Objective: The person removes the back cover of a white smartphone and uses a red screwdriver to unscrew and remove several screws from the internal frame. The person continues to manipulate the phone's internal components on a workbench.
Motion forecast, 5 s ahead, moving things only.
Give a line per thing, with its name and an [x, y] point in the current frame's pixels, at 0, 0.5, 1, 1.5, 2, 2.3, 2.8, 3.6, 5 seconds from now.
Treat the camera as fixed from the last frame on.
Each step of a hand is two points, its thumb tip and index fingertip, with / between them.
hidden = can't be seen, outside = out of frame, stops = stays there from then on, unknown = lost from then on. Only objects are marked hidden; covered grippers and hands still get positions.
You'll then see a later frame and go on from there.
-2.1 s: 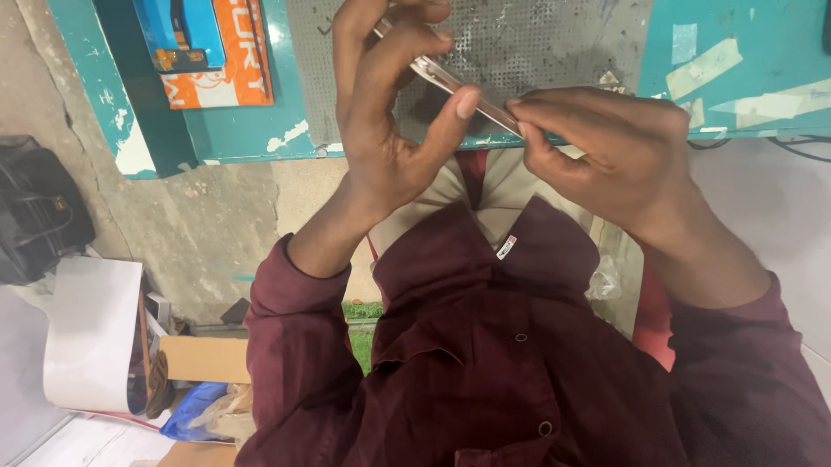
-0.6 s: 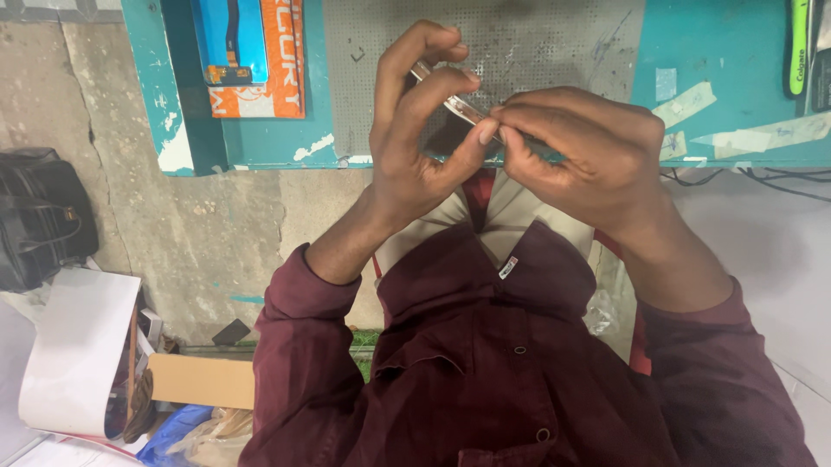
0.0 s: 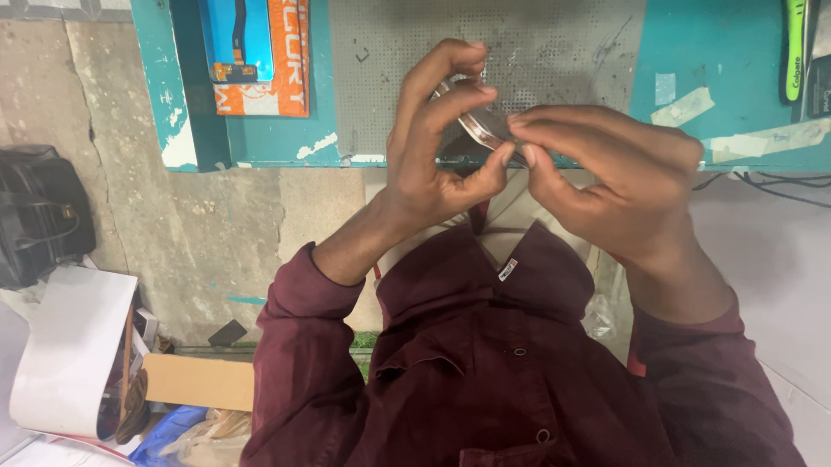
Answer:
white smartphone: [473, 122] [496, 129] [559, 85] [615, 85] [624, 54] [637, 31] [673, 19] outside [703, 16]
white phone back cover: [476, 121] [490, 129] [536, 109] [574, 116] [582, 93] [590, 84] [611, 85] [597, 46] [637, 78]
left hand: [515, 148]/[484, 92] [538, 151]/[508, 95] [594, 115]/[579, 61] [654, 117]/[640, 46] [658, 87]/[701, 36] [660, 63]/outside [690, 52]/outside [698, 20]/outside [725, 68]/outside
right hand: [520, 136]/[522, 118] [522, 142]/[531, 126] [588, 95]/[600, 76] [644, 99]/[655, 77] [675, 82]/[680, 61] [674, 66]/[684, 33] [699, 30]/[712, 6] outside [749, 79]/[749, 40]

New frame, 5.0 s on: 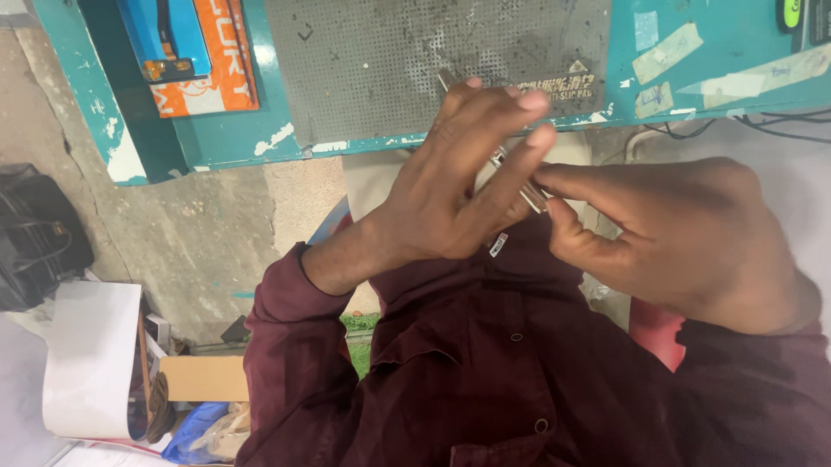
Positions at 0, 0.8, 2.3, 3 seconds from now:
white smartphone: [500, 156] [446, 149] outside outside
white phone back cover: [504, 154] [510, 96] outside outside
left hand: [536, 196]/[544, 138] [498, 170]/[428, 68] [493, 66]/outside [502, 43]/outside
right hand: [555, 213]/[545, 179] [558, 146]/[559, 130] [586, 13]/outside outside

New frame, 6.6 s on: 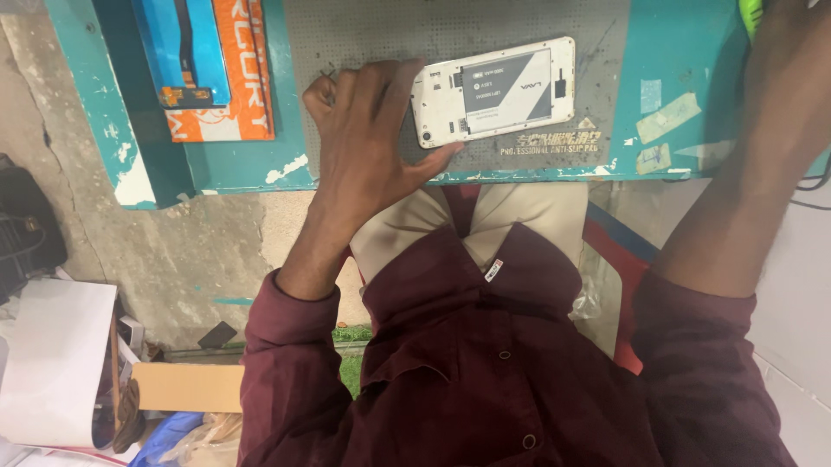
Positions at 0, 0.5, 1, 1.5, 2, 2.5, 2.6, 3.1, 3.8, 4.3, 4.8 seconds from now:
white smartphone: [493, 91] [495, 93] [498, 90] [500, 96] [489, 102] [466, 83] [464, 77] [461, 59] [463, 65] [461, 69] [459, 74]
red screwdriver: hidden hidden hidden outside [669, 27] [474, 69] [466, 72] [451, 73] [439, 102] [432, 105] [424, 114]
left hand: [462, 151]/[417, 66] [460, 152]/[422, 68] [463, 150]/[426, 64] [465, 157]/[429, 73] [442, 171]/[408, 78] [412, 162]/[375, 64] [409, 153]/[371, 55] [408, 134]/[369, 34] [405, 140]/[368, 46] [402, 141]/[365, 50] [401, 147]/[365, 56]

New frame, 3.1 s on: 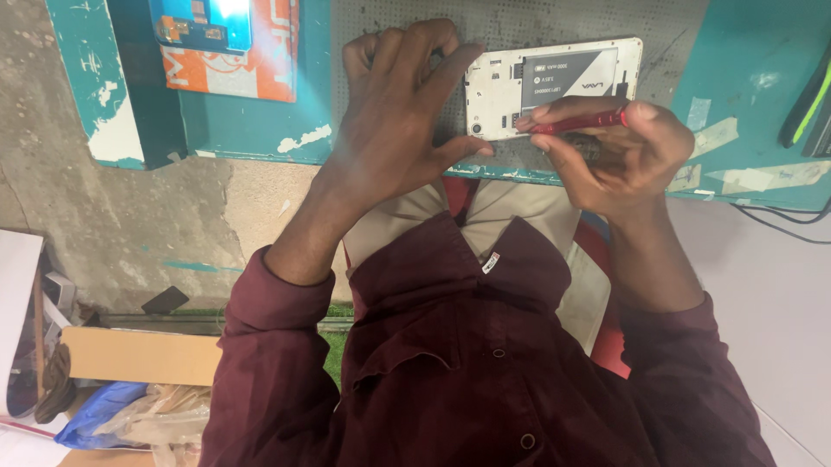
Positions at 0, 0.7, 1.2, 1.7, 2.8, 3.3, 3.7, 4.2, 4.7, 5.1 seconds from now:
red screwdriver: [580, 122] [557, 149] [551, 152] [541, 160] [553, 143] [545, 151] [553, 159] [563, 176] [613, 188] [607, 139]
left hand: [486, 162]/[476, 52] [481, 167]/[472, 65] [475, 166]/[466, 68] [472, 171]/[461, 74] [496, 153]/[495, 126] [504, 149]/[507, 130] [504, 163]/[506, 148] [516, 171]/[519, 161] [530, 180]/[528, 172] [505, 152]/[501, 140]
right hand: [540, 135]/[635, 99] [520, 151]/[560, 151] [541, 138]/[563, 147] [514, 171]/[555, 162] [520, 152]/[575, 138] [528, 151]/[566, 143] [533, 166]/[578, 154] [536, 175]/[579, 176] [589, 172]/[665, 189] [577, 138]/[675, 141]

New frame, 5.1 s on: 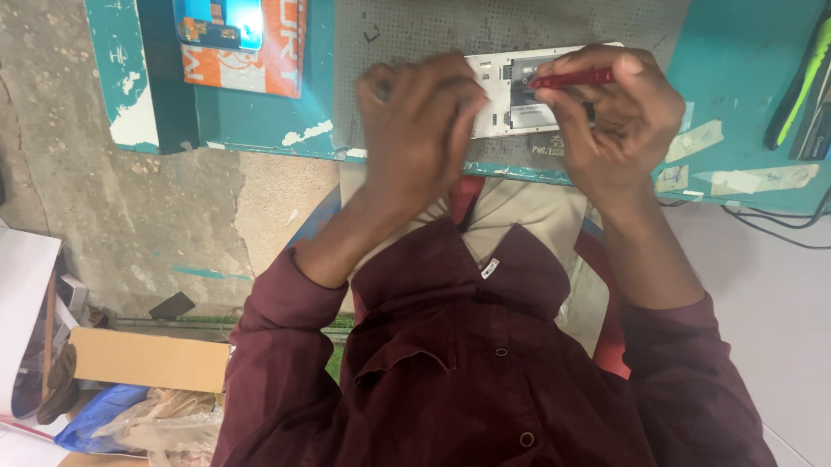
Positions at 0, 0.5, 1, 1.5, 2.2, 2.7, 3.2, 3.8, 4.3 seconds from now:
red screwdriver: [571, 79] [543, 53] [536, 43] [525, 28] [548, 18] [535, 16] [527, 21] [521, 20] [518, 25]
left hand: [479, 108]/[473, 93] [439, 59]/[434, 45] [424, 46]/[416, 32] outside outside outside outside outside [375, 4]/outside
right hand: [548, 90]/[629, 62] [532, 61]/[585, 19] [530, 50]/[568, 4] [510, 42]/outside [519, 43]/outside [507, 37]/outside [514, 25]/outside [503, 36]/outside [515, 30]/outside

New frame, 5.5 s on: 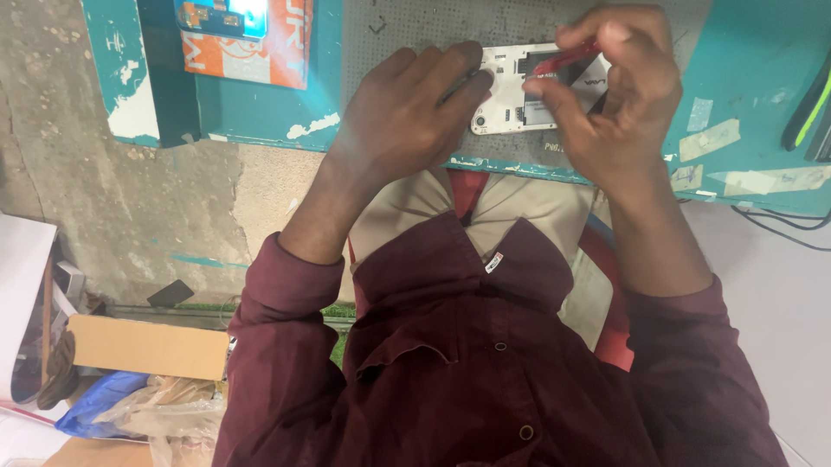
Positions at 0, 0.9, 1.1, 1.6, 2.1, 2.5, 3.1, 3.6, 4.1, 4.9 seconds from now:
white smartphone: [545, 88] [582, 89] [579, 87] [577, 80] [580, 79] [576, 81] [572, 73] [563, 74] [559, 77] [556, 79]
red screwdriver: [566, 58] [591, 71] [595, 81] [588, 60] [597, 55] [596, 59] [602, 38] [585, 44] stops
left hand: [459, 102]/[478, 80] [514, 120]/[517, 89] [513, 119]/[515, 88] [510, 111]/[512, 80] [512, 109]/[512, 79] [505, 110]/[510, 81] [508, 104]/[515, 66] [505, 104]/[511, 62] [507, 129]/[497, 66] [505, 144]/[497, 65]
right hand: [535, 77]/[613, 32] [570, 81]/[633, 32] [552, 98]/[625, 65] [572, 76]/[634, 33] [579, 70]/[650, 35] [582, 71]/[650, 29] [577, 56]/[651, 8] [560, 65]/[632, 11] [546, 70]/[634, 14] [548, 66]/[630, 19]

